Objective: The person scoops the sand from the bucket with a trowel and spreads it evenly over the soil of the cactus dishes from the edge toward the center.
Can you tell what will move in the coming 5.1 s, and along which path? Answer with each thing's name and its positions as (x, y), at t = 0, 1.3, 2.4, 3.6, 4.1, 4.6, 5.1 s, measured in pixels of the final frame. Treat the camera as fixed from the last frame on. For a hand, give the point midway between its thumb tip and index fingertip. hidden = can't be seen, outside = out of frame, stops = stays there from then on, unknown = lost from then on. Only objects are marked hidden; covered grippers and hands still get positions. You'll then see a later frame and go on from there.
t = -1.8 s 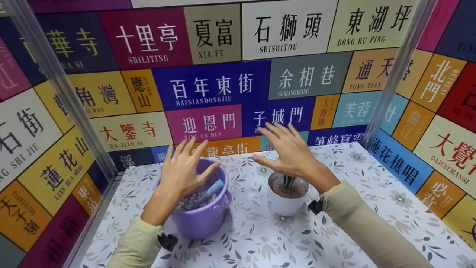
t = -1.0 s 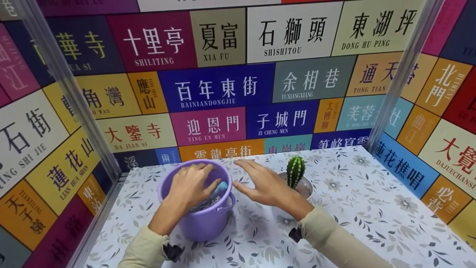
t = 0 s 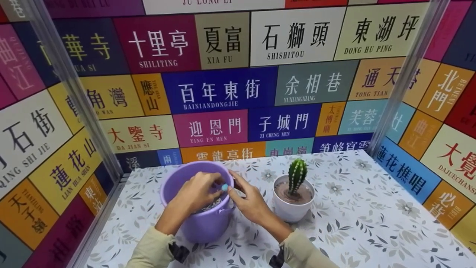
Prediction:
light blue trowel: (223, 188) (193, 184) (191, 202) hidden (191, 204) (192, 204) (196, 201)
left hand: (229, 184) (207, 170) (192, 198) unknown

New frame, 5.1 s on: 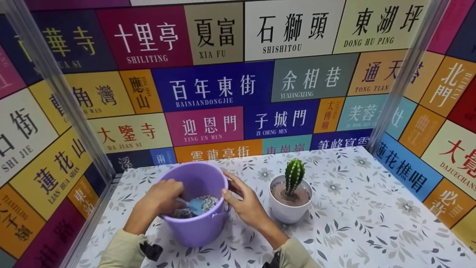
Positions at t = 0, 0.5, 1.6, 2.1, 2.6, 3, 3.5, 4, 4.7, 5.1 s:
light blue trowel: (189, 204) (193, 201) (191, 190) (191, 188) (196, 183) (211, 182) (228, 182) (239, 182) (250, 183) (252, 185)
left hand: (191, 201) (195, 198) (186, 189) (188, 188) (192, 183) (206, 182) (227, 181) (239, 181) (249, 182) (251, 184)
right hand: (228, 177) (229, 178) (229, 178) (233, 183) (254, 195) (284, 196) (313, 181) (304, 183) stops

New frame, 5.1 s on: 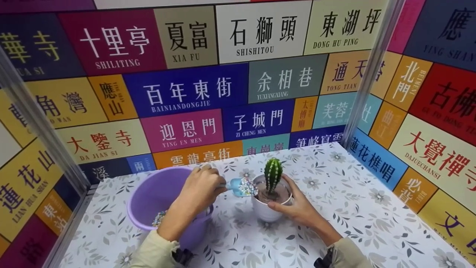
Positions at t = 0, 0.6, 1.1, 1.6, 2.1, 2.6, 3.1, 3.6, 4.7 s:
left hand: (230, 185) (231, 184) (229, 184) (228, 183) (227, 182) (227, 181) (227, 180) (226, 179) (222, 174)

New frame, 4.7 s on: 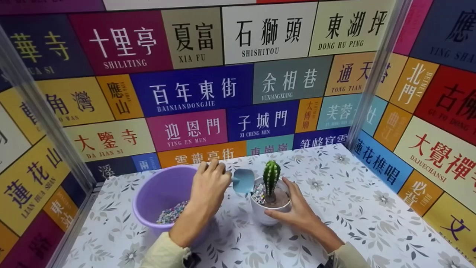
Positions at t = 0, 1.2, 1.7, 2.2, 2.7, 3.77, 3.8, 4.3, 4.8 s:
light blue trowel: (237, 180) (234, 174) (223, 174) (203, 175) (187, 182) (174, 195) (173, 196) (168, 216) (173, 212)
left hand: (226, 173) (224, 169) (216, 173) (196, 178) (179, 185) (168, 195) (167, 195) (165, 197) (168, 204)
right hand: (280, 189) (281, 187) (284, 176) (266, 188) (222, 193) (208, 187) stops

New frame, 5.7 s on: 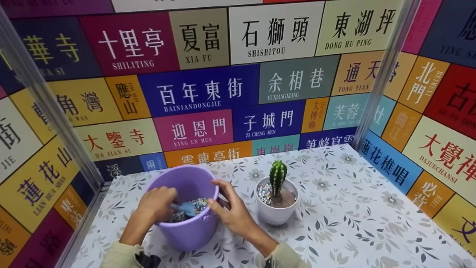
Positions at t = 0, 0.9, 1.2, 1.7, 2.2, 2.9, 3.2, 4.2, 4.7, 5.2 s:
light blue trowel: (183, 208) (188, 204) (186, 200) (182, 196) (181, 193) (186, 190) (195, 191) (225, 191) (238, 194) (243, 196)
left hand: (182, 205) (187, 202) (186, 200) (180, 197) (178, 195) (183, 192) (191, 193) (223, 191) (235, 192) (241, 194)
right hand: (216, 187) (216, 187) (216, 187) (217, 187) (226, 190) (258, 199) (281, 193) (288, 184) (289, 188) (289, 189)

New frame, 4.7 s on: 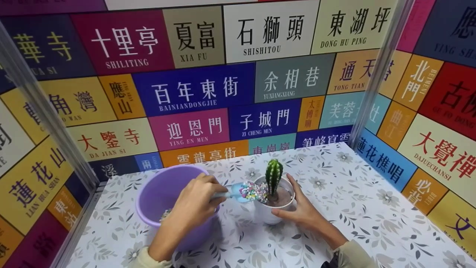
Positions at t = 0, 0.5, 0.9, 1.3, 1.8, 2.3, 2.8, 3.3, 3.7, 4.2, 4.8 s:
light blue trowel: (234, 193) (239, 196) (239, 196) (237, 196) (237, 197) (235, 196) (232, 197) (230, 196) (230, 195) (234, 201) (240, 204)
left hand: (231, 192) (237, 193) (237, 193) (235, 193) (236, 195) (234, 194) (231, 194) (229, 193) (227, 193) (233, 198) (240, 201)
right hand: (285, 187) (285, 187) (284, 189) (283, 190) (282, 190) (281, 190) (279, 191) (278, 192) stops

